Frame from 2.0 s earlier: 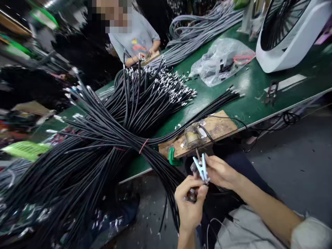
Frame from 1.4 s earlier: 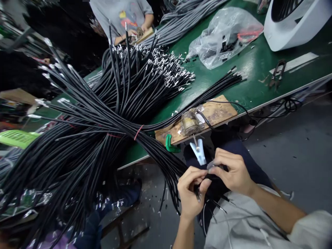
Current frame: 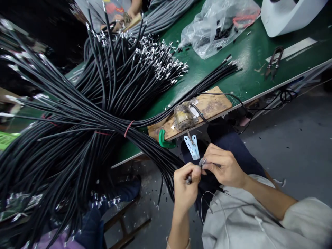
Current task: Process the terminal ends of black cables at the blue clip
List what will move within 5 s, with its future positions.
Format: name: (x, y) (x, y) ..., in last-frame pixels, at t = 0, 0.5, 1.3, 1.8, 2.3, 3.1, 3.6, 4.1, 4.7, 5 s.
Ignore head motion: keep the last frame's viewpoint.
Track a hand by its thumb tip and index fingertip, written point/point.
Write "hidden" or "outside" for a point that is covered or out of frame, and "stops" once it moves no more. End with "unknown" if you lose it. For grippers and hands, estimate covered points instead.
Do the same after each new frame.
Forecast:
left hand: (199, 166)/(203, 179) (201, 173)/(198, 178) (200, 170)/(203, 175) (205, 171)/(204, 170) (195, 168)/(202, 181) (200, 167)/(204, 173) (200, 174)/(196, 179) (199, 165)/(196, 172) (208, 166)/(207, 169) (203, 169)/(205, 170)
right hand: (202, 165)/(204, 172) (196, 139)/(203, 150) (209, 145)/(205, 147) (201, 162)/(205, 170) (201, 161)/(198, 164) (200, 166)/(204, 167) (195, 136)/(193, 149) (199, 132)/(192, 149) (201, 162)/(207, 172) (203, 163)/(201, 169)

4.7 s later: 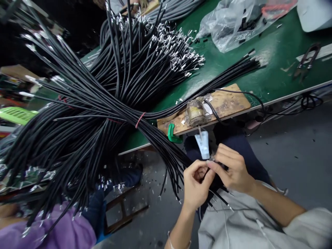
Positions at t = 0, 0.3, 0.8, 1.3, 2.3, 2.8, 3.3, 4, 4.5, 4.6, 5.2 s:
left hand: (215, 167)/(213, 169) (210, 169)/(211, 170) (206, 166)/(211, 181) (208, 165)/(205, 175) (205, 167)/(207, 171) (206, 165)/(208, 169) (209, 169)/(208, 175) (206, 162)/(202, 168) (190, 177)/(197, 179) (173, 180)/(182, 179) (163, 181)/(162, 175)
right hand: (209, 161)/(214, 173) (211, 163)/(208, 169) (212, 156)/(210, 166) (213, 164)/(211, 164) (215, 153)/(214, 147) (213, 160)/(209, 150) (211, 163)/(215, 173) (206, 133)/(200, 148) (219, 153)/(213, 156) (218, 160)/(213, 160) (209, 178)/(204, 163)

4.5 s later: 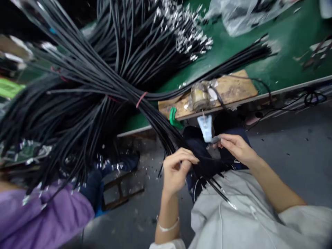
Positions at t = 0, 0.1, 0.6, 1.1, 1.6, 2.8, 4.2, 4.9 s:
bundle of black cables with red band: (141, 100) (142, 101) (142, 101) (142, 104) (146, 101) (153, 62) (118, 81) (167, 72)
left hand: (190, 161)/(196, 164) (174, 162)/(182, 163) (161, 166)/(161, 161) (192, 145)/(167, 137) (177, 140)/(167, 129) (142, 120)/(134, 98) (192, 160)/(198, 157) (203, 162)/(207, 155)
right hand: (220, 141)/(212, 144) (218, 148)/(212, 149) (206, 166)/(202, 152) (207, 178)/(203, 169) (171, 99)/(169, 95) (237, 138)/(236, 139) unknown

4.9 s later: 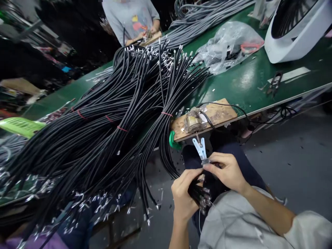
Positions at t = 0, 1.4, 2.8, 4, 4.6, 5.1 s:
left hand: (201, 179)/(205, 171) (204, 173)/(209, 175) (205, 174)/(209, 175) (210, 179)/(207, 189) (206, 175)/(206, 178) (203, 166)/(203, 168)
right hand: (203, 165)/(205, 170) (208, 163)/(207, 167) (213, 158)/(212, 159) (212, 170)/(209, 175) (204, 142)/(202, 152) (204, 136)/(197, 152)

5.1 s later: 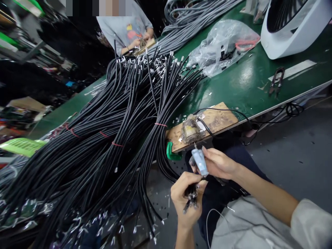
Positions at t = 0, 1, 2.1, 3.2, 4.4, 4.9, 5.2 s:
left hand: (204, 179)/(205, 183) (206, 188)/(207, 186) (205, 185)/(208, 204) (210, 187)/(209, 193) (211, 183)/(214, 188) (207, 189)/(208, 188) (203, 187)/(207, 199)
right hand: (203, 147)/(197, 164) (210, 185)/(208, 183) (213, 184)/(211, 181) (211, 180)/(212, 182) (215, 191)/(214, 184) (213, 178)/(213, 187) (213, 173)/(207, 183)

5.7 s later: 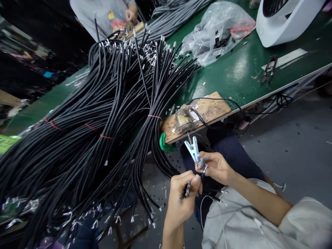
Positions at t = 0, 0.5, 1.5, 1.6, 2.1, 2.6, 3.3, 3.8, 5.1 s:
left hand: (198, 175)/(197, 197) (204, 175)/(199, 187) (203, 173)/(204, 179) (203, 173)/(204, 178) (199, 168)/(198, 172) (201, 175)/(205, 182) (198, 173)/(201, 178) (200, 173)/(201, 188) (202, 175)/(202, 179)
right hand: (205, 172)/(199, 169) (201, 164)/(202, 167) (206, 165)/(211, 175) (201, 162)/(210, 170) (192, 140)/(189, 153) (205, 162)/(204, 164) (201, 164)/(202, 173) (199, 168)/(202, 170) (201, 166)/(209, 171)

